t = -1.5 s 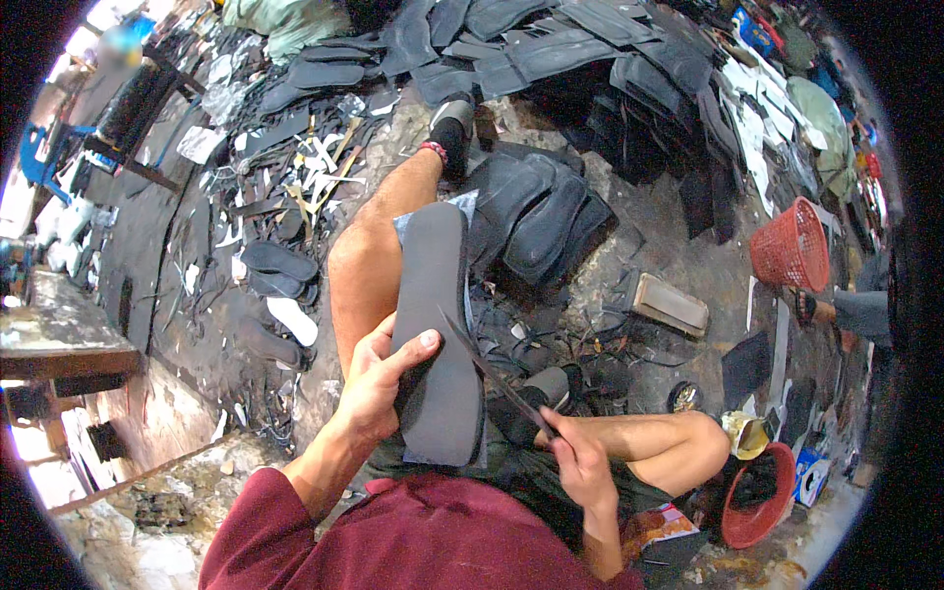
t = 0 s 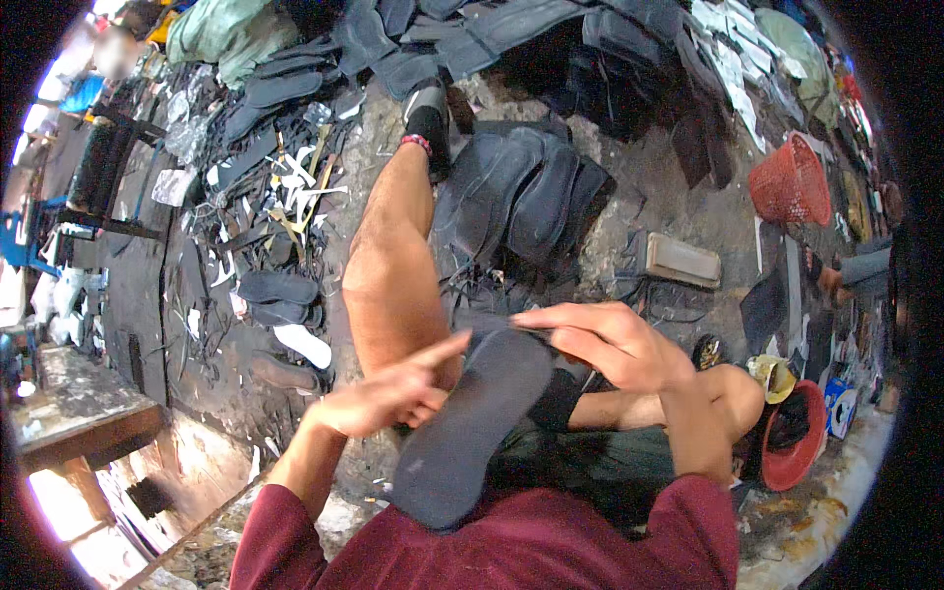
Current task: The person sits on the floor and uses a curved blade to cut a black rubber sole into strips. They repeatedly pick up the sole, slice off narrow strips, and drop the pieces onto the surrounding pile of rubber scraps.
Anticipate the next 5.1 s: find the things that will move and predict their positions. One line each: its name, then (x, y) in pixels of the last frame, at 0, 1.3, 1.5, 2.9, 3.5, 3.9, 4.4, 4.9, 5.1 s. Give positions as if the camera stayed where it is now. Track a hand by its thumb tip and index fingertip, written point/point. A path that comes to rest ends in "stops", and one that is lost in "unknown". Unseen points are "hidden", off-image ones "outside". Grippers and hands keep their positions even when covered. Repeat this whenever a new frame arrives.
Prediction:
curved knife with wooden handle: (494, 323) (494, 359) (463, 269) (573, 300) (561, 363) (479, 310) (619, 242) (704, 196) (657, 296)
black rubber sole: (469, 425) (427, 297) (436, 309) (471, 386) (466, 287) (442, 307) (427, 411) (573, 294) (398, 198)
left hand: (416, 365)/(460, 345) (430, 344)/(454, 342) (455, 361)/(463, 340) (472, 462)/(480, 355) (484, 354)/(457, 299) (453, 384)/(437, 319) (470, 372)/(445, 354) (521, 390)/(527, 348) (398, 344)/(392, 304)
right hand: (562, 339)/(529, 315) (560, 413)/(554, 381) (525, 354)/(519, 318) (625, 410)/(619, 355) (606, 440)/(602, 414) (573, 386)/(557, 350) (602, 310)/(599, 275) (639, 262)/(638, 242) (642, 289)/(634, 288)

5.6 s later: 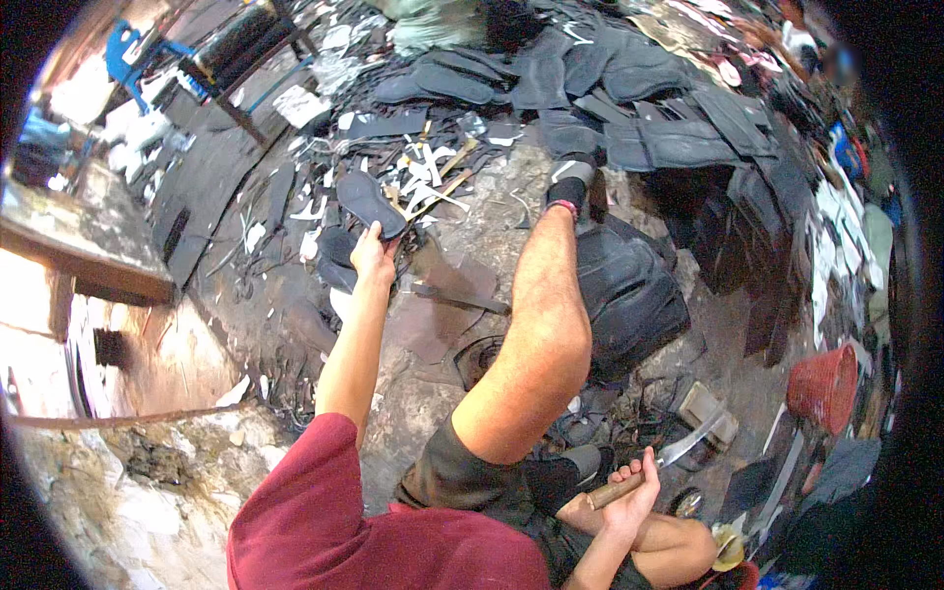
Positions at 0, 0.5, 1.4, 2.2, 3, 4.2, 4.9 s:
curved knife with wooden handle: (667, 457) (677, 432) (688, 310) (574, 470) (517, 329) (503, 463) (477, 399)
black rubber sole: (370, 204) (359, 189) (355, 264) stops
black rubber sole: (608, 273) (608, 273) (595, 273) (532, 334) (515, 370) (460, 472) (474, 479)
black rubber sole: (634, 302) (634, 302) (626, 298) (595, 299) (570, 364) (652, 323) (652, 323)
left hand: (375, 224)/(373, 221) (374, 222)/(362, 218) (594, 376)/(583, 326) (548, 350)/(540, 334) (522, 416)/(504, 370) (490, 392)/(508, 384) (520, 447)/(528, 420)
right hand: (651, 454)/(651, 447) (656, 432)/(657, 421) (615, 326)/(633, 340) (578, 542)/(590, 523) (547, 436)/(547, 415) (531, 510)/(541, 489) (574, 431)/(553, 401)

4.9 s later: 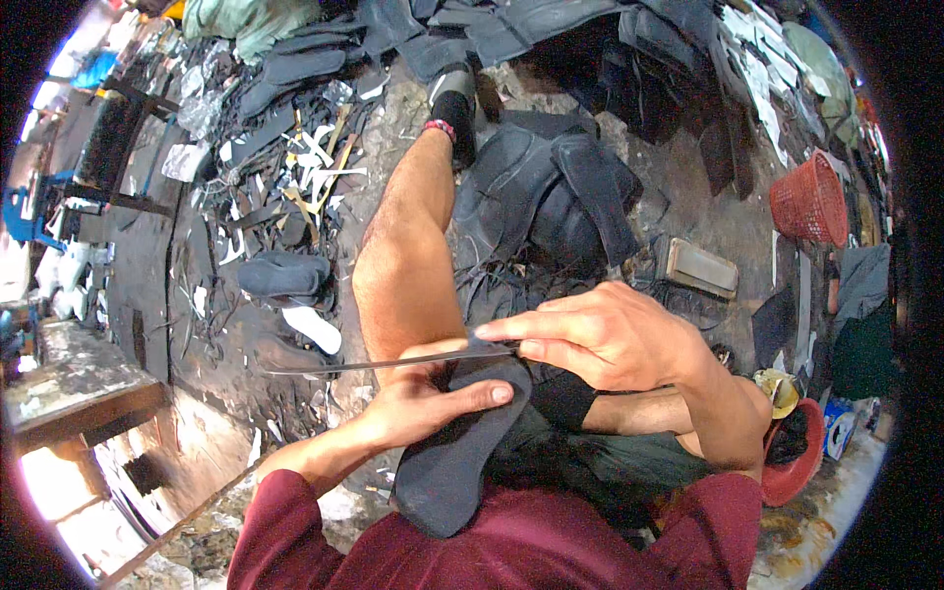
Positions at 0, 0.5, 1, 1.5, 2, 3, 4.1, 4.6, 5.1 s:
curved knife with wooden handle: (420, 358) (584, 254) (525, 326) (503, 268) (411, 326) (442, 332) (534, 315) (673, 251) (711, 189)
black rubber sole: (460, 442) (511, 239) (502, 310) (481, 310) (463, 421) (481, 426) (490, 294) (531, 388) (577, 262)
left hand: (495, 389)/(497, 354) (554, 277)/(542, 243) (497, 352)/(510, 350) (494, 357)/(504, 343) (431, 343)/(443, 317) (447, 393)/(480, 364) (511, 354)/(488, 306) (533, 351)/(511, 343) (536, 388)/(510, 315)
right hand: (543, 350)/(505, 327) (634, 391)/(653, 347) (595, 418)/(600, 382) (557, 359)/(557, 324) (539, 401)/(532, 365) (575, 354)/(525, 316) (601, 406)/(599, 372) (609, 351)/(596, 314) (633, 270)/(638, 244)

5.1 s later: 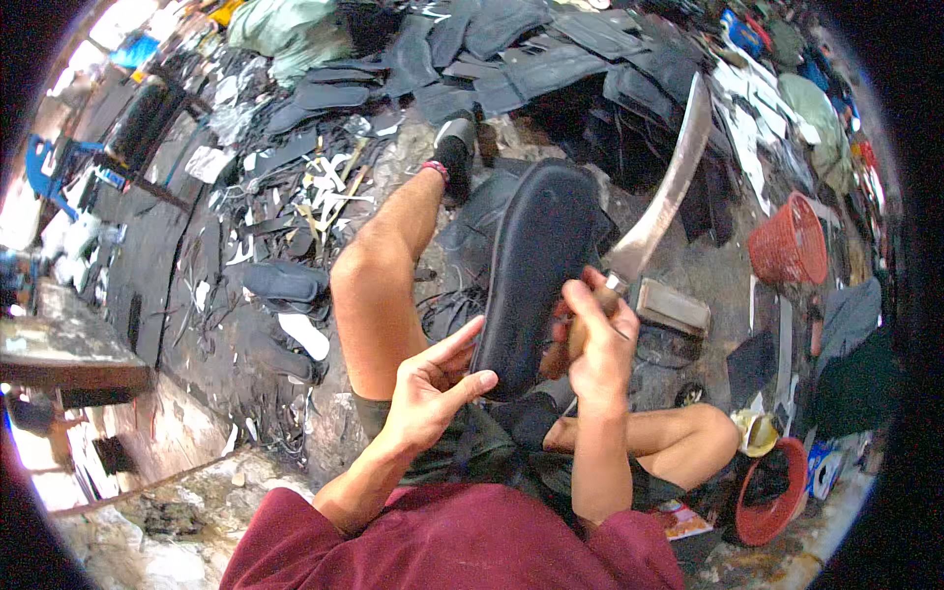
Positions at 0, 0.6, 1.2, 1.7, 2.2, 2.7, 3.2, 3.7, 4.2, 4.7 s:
curved knife with wooden handle: (656, 214) (648, 246) (617, 259) (599, 277) (565, 441) (476, 381) (418, 318) (563, 227) (602, 352) (496, 322)
black rubber sole: (534, 273) (278, 368) (278, 368) (279, 380) stops
black rubber sole: (574, 234) (574, 234) (592, 236) (509, 275) (430, 412) (433, 407) (433, 407) (454, 258) (520, 288) (459, 323)
left hand: (492, 379)/(476, 317) (294, 386)/(283, 389) (298, 370)/(265, 380) (296, 331)/(264, 306) (415, 336)/(434, 325) (416, 328)/(433, 319) (446, 363)/(451, 351) (465, 342)/(446, 260) (529, 323)/(529, 285) (464, 375)/(463, 314)
right hand: (583, 282)/(593, 264) (627, 269)/(636, 266) (571, 283)/(602, 283) (565, 360)/(527, 346) (556, 453)/(560, 423) (516, 433)/(516, 404) (521, 341)/(497, 312) (598, 370)/(593, 330) (599, 403)/(609, 365) (556, 409)/(557, 375)

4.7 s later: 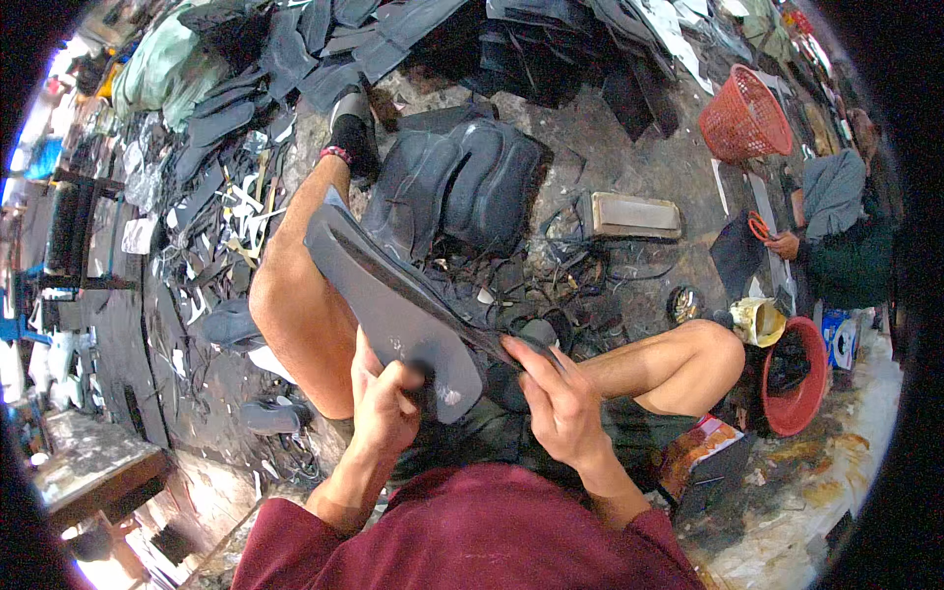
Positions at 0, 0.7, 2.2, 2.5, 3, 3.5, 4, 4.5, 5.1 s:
curved knife with wooden handle: (428, 302) (324, 345) (491, 306) (422, 341) (342, 226) (535, 113) (661, 227) (695, 211) (677, 265)
black rubber sole: (395, 313) (401, 407) (374, 255) (358, 282) (386, 295) (495, 289) (267, 380) hidden hidden
black rubber sole: (472, 177) (472, 177) (472, 177) (472, 177) (472, 177) (472, 177) (472, 177) (472, 177) (469, 152)
black rubber sole: (510, 189) (510, 189) (510, 189) (510, 189) (510, 189) (510, 189) (510, 189) (510, 189) (507, 153)
left hand: (410, 371)/(393, 304) (327, 338)/(348, 327) (390, 274)/(408, 260) (387, 340)/(401, 333) (405, 359)/(410, 323) (448, 425)/(444, 351) (280, 366)/(262, 391) (390, 186)/(368, 163) (489, 188)/(475, 156)
right hand: (525, 375)/(513, 340) (439, 392)/(414, 356) (536, 378)/(539, 337) (528, 396)/(511, 359) (430, 297)/(416, 265) (515, 208)/(537, 169) (670, 267)/(649, 276) (712, 262)/(710, 256) (651, 297)/(660, 295)

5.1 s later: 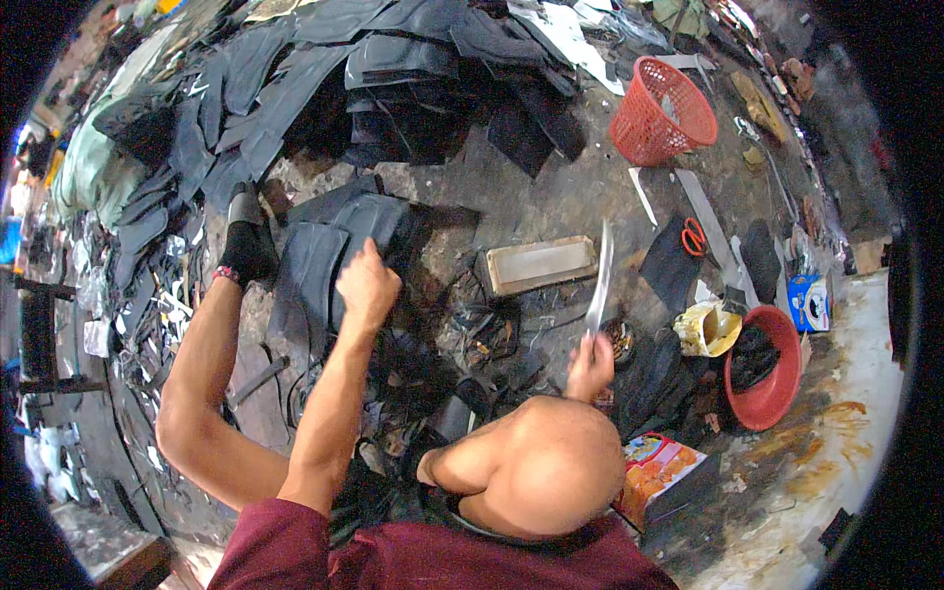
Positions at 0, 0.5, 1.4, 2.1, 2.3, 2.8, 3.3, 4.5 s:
curved knife with wooden handle: (600, 295) (607, 302) (632, 331) (392, 457) (327, 413) (252, 362) (307, 371) (228, 483)
black rubber sole: (351, 236) (222, 298) (439, 291) (254, 415) (261, 420) (273, 424) (331, 489) (301, 528)
black rubber sole: (388, 229) (253, 204) (524, 208) (314, 321) (326, 335) (357, 347) (364, 270) (364, 270)
left hand: (374, 271)/(356, 240) (238, 318)/(217, 282) (419, 405)/(384, 342) (253, 431)/(228, 396) (271, 442)/(234, 407) (292, 461)/(249, 412) (257, 460)/(254, 421) (283, 489)/(299, 472)
right hand: (576, 335)/(587, 329) (577, 340)/(594, 314) (540, 374)/(566, 365) (465, 505)/(450, 485) (419, 483)/(404, 463) (318, 406)/(314, 376) (368, 513)/(361, 441) (304, 458)/(271, 447)

